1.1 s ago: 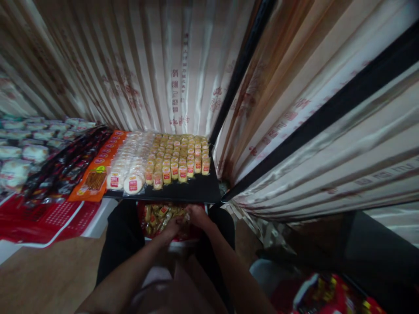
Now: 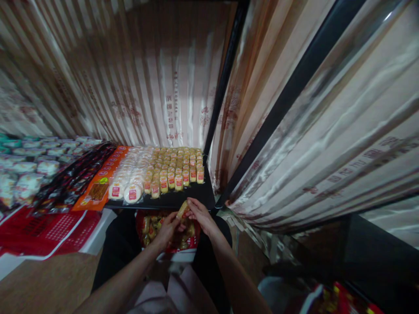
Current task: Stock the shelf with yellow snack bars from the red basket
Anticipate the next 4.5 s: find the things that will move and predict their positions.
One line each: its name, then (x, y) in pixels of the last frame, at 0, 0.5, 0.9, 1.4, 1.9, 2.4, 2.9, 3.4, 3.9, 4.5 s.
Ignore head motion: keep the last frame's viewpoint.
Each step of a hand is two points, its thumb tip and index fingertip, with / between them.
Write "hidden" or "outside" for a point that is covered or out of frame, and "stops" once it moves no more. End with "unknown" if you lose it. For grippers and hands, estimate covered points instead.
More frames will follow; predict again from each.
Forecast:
yellow snack bar with red label: (182, 210) (188, 198) (196, 182) (201, 174) stops
left hand: (183, 217)/(183, 215) (187, 203)/(186, 204) (192, 199)/(194, 190) (194, 190)/(194, 183) (195, 189)/(196, 184) (196, 187)/(195, 182) (197, 188)/(198, 181) (196, 187)/(193, 180) (197, 188)/(195, 181) (195, 201)/(198, 194)
right hand: (188, 201)/(186, 200) (187, 203)/(187, 202) (197, 186)/(198, 184) (196, 182)/(197, 181) (203, 181)/(204, 176) (203, 181)/(204, 174) (202, 176)/(207, 171) (196, 174)/(203, 169) (196, 174)/(206, 169) (202, 184)/(206, 179)

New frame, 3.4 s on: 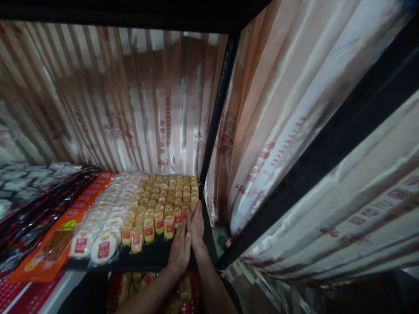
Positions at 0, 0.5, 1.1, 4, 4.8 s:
left hand: (189, 233)/(186, 220) (189, 236)/(187, 222) (187, 260)/(191, 245) unknown
right hand: (189, 211)/(198, 202) (189, 211)/(201, 203) (196, 230)/(202, 219) (164, 301)/(162, 278) (169, 286)/(175, 269)

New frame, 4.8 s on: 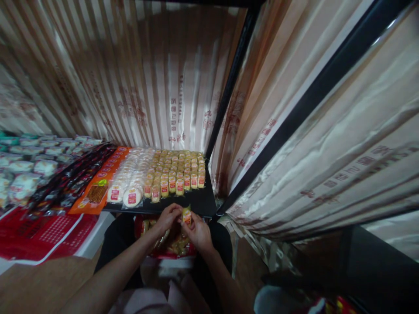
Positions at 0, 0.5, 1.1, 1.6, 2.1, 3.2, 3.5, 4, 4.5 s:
yellow snack bar with red label: (187, 215) (196, 195) (197, 184) stops
left hand: (182, 211)/(182, 212) (191, 202)/(193, 196) (193, 193)/(195, 187) (192, 193)/(194, 188) (193, 195)/(197, 190) unknown
right hand: (183, 221)/(187, 214) (195, 197)/(199, 192) (197, 190)/(200, 183) (197, 191)/(199, 185) (198, 194)/(198, 186) unknown

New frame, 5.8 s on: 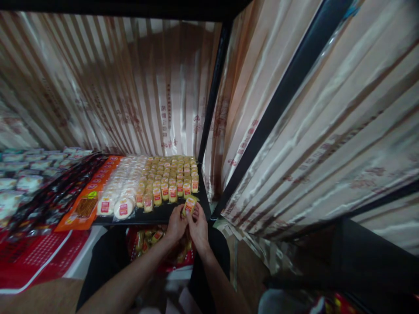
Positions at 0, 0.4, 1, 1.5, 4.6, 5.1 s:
yellow snack bar with red label: (189, 207) (198, 197) (197, 190) stops
left hand: (187, 216)/(187, 207) (192, 208)/(196, 198) (190, 204)/(194, 195) (188, 204)/(193, 195) unknown
right hand: (189, 211)/(195, 202) (196, 200)/(202, 192) (199, 194)/(202, 186) (196, 193)/(198, 187) unknown

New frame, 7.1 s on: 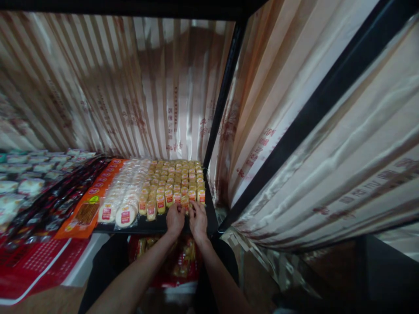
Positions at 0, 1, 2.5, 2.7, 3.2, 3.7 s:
left hand: (182, 208)/(183, 209) (180, 204)/(179, 205) (184, 206)/(185, 199) (185, 208)/(186, 202) (182, 213)/(186, 207) (180, 224)/(187, 215)

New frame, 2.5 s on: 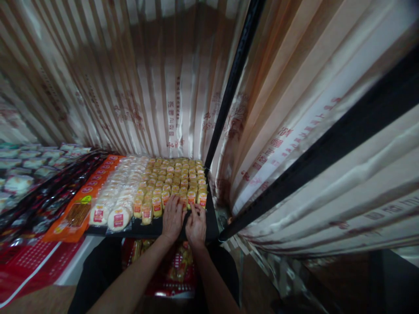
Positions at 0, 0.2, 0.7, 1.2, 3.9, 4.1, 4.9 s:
yellow snack bar with red label: hidden hidden hidden hidden (170, 262) (171, 261) (178, 245)
left hand: (182, 210)/(183, 202) (182, 212)/(184, 205) (179, 218)/(183, 211) (176, 229)/(184, 220) unknown
right hand: (193, 217)/(189, 202) (193, 216)/(189, 203) (194, 217)/(191, 205) (194, 217)/(188, 208) (171, 257)/(169, 249) (173, 260)/(170, 246) (179, 245)/(181, 229)

